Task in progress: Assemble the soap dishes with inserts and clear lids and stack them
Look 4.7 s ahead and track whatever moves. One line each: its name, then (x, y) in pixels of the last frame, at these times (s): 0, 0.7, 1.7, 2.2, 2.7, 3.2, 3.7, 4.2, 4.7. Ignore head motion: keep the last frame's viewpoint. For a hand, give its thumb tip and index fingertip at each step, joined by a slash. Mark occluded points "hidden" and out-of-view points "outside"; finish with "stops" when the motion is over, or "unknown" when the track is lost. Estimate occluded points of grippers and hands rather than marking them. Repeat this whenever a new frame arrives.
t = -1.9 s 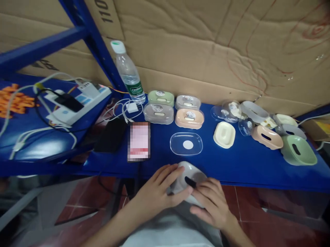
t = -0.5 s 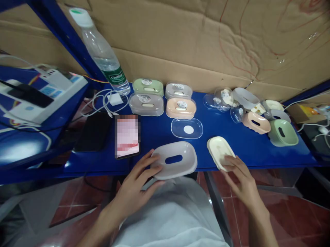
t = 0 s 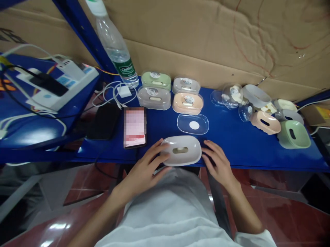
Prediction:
grey soap dish: (181, 150) (184, 147) (184, 149) (183, 145) (185, 110) (156, 73) stops
cream insert: (180, 150) (180, 150) (184, 147) (181, 145) (186, 112) (159, 75) (157, 75) stops
clear lid with sticker: (193, 123) (193, 123) (191, 138) (183, 142) (185, 107) (156, 69) stops
clear lid with sticker: hidden hidden hidden hidden hidden hidden (221, 94) (218, 101) (214, 113)
left hand: (168, 166)/(171, 157) (173, 161)/(176, 155) (174, 160)/(175, 140) (171, 155)/(176, 140) (165, 156)/(169, 140) (147, 152)/(155, 147) (138, 131)/(144, 127) (150, 102)/(156, 101) (150, 97)/(154, 96)
right hand: (204, 158)/(199, 149) (197, 160)/(193, 145) (208, 132)/(201, 126) (186, 158)/(182, 139) (187, 124)/(184, 102) (157, 83)/(157, 61) (216, 95)/(219, 81) (214, 109)/(218, 95) (228, 102)/(229, 94)

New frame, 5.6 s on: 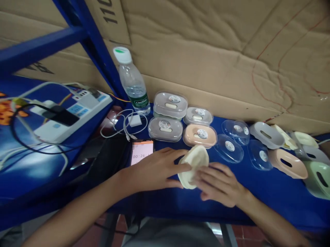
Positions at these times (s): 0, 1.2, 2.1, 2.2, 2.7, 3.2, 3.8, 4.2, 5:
grey soap dish: (268, 134) (262, 131) (190, 163) (187, 163) (187, 162) (188, 165) (187, 170) (187, 167) (202, 113)
cream insert: (193, 166) (187, 165) (185, 164) (185, 164) (186, 162) (187, 165) (185, 170) (184, 167) (203, 115)
clear lid with sticker: (229, 148) (229, 148) (229, 148) (229, 148) (228, 149) (213, 168) (188, 167) (187, 165) (203, 110)
left hand: (182, 186)/(190, 170) (172, 176)/(177, 164) (177, 181)/(189, 152) (176, 179)/(187, 151) (172, 175)/(185, 149) (174, 178)/(188, 149) (177, 181)/(194, 151) (177, 178)/(192, 152) (183, 162)/(193, 155)
right hand: (204, 186)/(195, 179) (262, 136)/(262, 132) (189, 179)/(178, 175) (193, 178)/(185, 171) (224, 159)/(225, 140) (211, 179)/(204, 160) (192, 187)/(182, 172) (191, 186)/(181, 171) (204, 125)/(206, 106)

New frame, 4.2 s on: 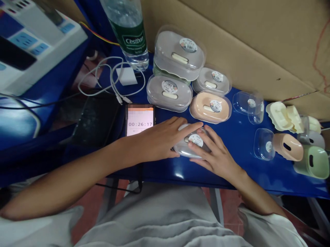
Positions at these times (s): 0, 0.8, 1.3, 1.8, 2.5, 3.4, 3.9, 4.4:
grey soap dish: (192, 141) (223, 77) stops
cream insert: (189, 141) (221, 80) (223, 78) stops
clear lid with sticker: (193, 139) (225, 73) stops
peach soap dish: (288, 147) (288, 147) (288, 147) (288, 147) (285, 145) (225, 145) stops
cream insert: (278, 115) (278, 115) (278, 115) (278, 115) (278, 115) (280, 114) (188, 175) (185, 158)
clear lid with sticker: (256, 108) (256, 109) (256, 109) (272, 142) (193, 142) (186, 130) (195, 128) (190, 131)
left hand: (179, 150)/(202, 126) (194, 137)/(207, 130) (194, 144)/(198, 144) (191, 146)/(203, 142) (177, 154)/(191, 139) (172, 142)/(185, 128) (187, 144)/(188, 122) (179, 145)/(188, 127)
right hand: (193, 158)/(187, 145) (222, 95)/(231, 67) (242, 115)/(251, 103) (251, 151)/(268, 134) (274, 146)/(279, 142) (274, 117)/(272, 116) (195, 201)/(184, 193) (224, 159)/(224, 147)

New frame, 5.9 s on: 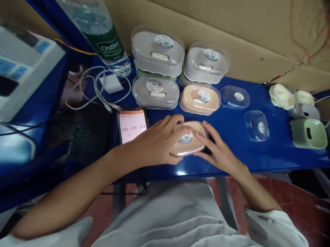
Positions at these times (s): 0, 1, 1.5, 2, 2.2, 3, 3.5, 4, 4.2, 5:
peach soap dish: (188, 139) (160, 85) stops
clear lid with sticker: (188, 137) (160, 79) stops
green soap dish: (309, 134) (309, 134) (309, 134) (309, 134) (309, 134) (303, 125) (193, 131) (187, 130) (188, 130) (186, 126)
cream insert: (283, 95) (283, 95) (283, 95) (275, 86) (210, 133) (185, 132) (173, 132) (185, 128) (190, 127) (186, 125)
clear lid with sticker: (235, 97) (235, 97) (235, 97) (235, 97) (235, 97) (235, 97) (235, 97) (235, 97) (235, 97) (245, 95)
left hand: (175, 153)/(188, 133) (147, 98)/(156, 74) (167, 119)/(179, 116) (169, 121)/(180, 120) (177, 144)/(193, 132) (174, 147)/(175, 133) (175, 145)/(190, 111) (174, 143)/(189, 118) (171, 141)/(187, 121) (174, 141)/(186, 112)
right hand: (197, 152)/(196, 132) (233, 105)/(250, 76) (270, 109)/(277, 98) (271, 98)/(274, 91) (212, 154)/(201, 148) (281, 133)/(298, 124) (203, 144)/(188, 136) (192, 145)/(177, 141) (194, 147)/(183, 144) (230, 113)/(253, 85)

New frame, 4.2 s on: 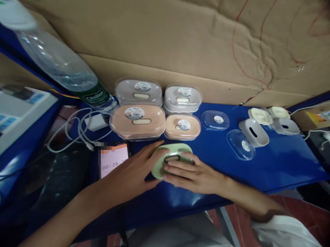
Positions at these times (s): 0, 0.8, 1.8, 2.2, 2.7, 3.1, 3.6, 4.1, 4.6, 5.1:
green soap dish: (173, 160) (170, 156) (175, 159) (178, 160) (174, 159) (179, 162) (179, 160) (183, 166) (190, 128) (187, 124)
cream insert: (172, 158) (169, 156) (174, 158) (177, 157) (173, 157) (178, 161) (180, 158) (184, 162) (192, 128) (186, 124)
clear lid with sticker: (216, 121) (217, 124) (176, 156) (179, 156) (176, 157) (179, 159) (179, 156) (183, 159) (191, 124) (188, 121)
left hand: (156, 174)/(170, 152) (159, 173)/(168, 143) (169, 179)/(168, 139) (170, 180)/(174, 141) (165, 176)/(174, 142) (173, 186)/(177, 143) (174, 183)/(172, 139) (177, 185)/(173, 143) (160, 173)/(167, 159) (160, 176)/(168, 165)
right hand: (179, 179)/(166, 178) (209, 140)/(221, 116) (187, 171)/(177, 158) (192, 171)/(182, 164) (189, 168)/(173, 165) (188, 173)/(185, 160) (188, 170)/(188, 153) (197, 172)/(197, 155) (198, 139)/(198, 125) (202, 141)/(212, 116)

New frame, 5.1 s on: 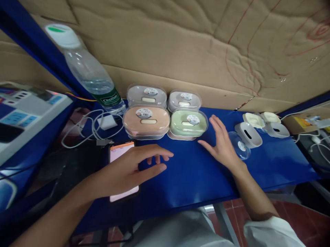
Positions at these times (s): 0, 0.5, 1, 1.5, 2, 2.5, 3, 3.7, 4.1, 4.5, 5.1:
grey soap dish: (249, 134) (249, 134) (249, 134) (248, 132) (230, 146) (185, 186) (184, 184) (143, 193) (173, 166) (178, 169) (186, 179)
cream insert: (254, 120) (254, 120) (254, 120) (254, 120) (254, 120) (254, 120) (252, 119) (191, 173) (177, 188) (182, 177) (187, 188)
clear lid with sticker: (239, 145) (221, 144) (210, 149) (210, 149) (210, 149) (210, 149) (210, 149) (210, 149) (209, 148) (212, 150) (188, 179)
left hand: (167, 164)/(173, 157) (168, 166)/(175, 163) (167, 171)/(175, 165) (167, 173)/(175, 168) (169, 193)/(185, 161) (183, 215)/(181, 193) (180, 210)/(186, 194) (138, 239)/(136, 211) (173, 190)/(172, 173) (177, 193)/(175, 176) (177, 201)/(168, 167)
right hand: (202, 139)/(210, 116) (235, 166)/(231, 158) (242, 146)/(241, 140) (231, 149)/(235, 133) (240, 164)/(236, 151) (267, 116)/(262, 112) (243, 121)/(245, 116) (183, 206)/(170, 200) (209, 163)/(211, 146) (201, 174)/(199, 161) (200, 199)/(193, 188)

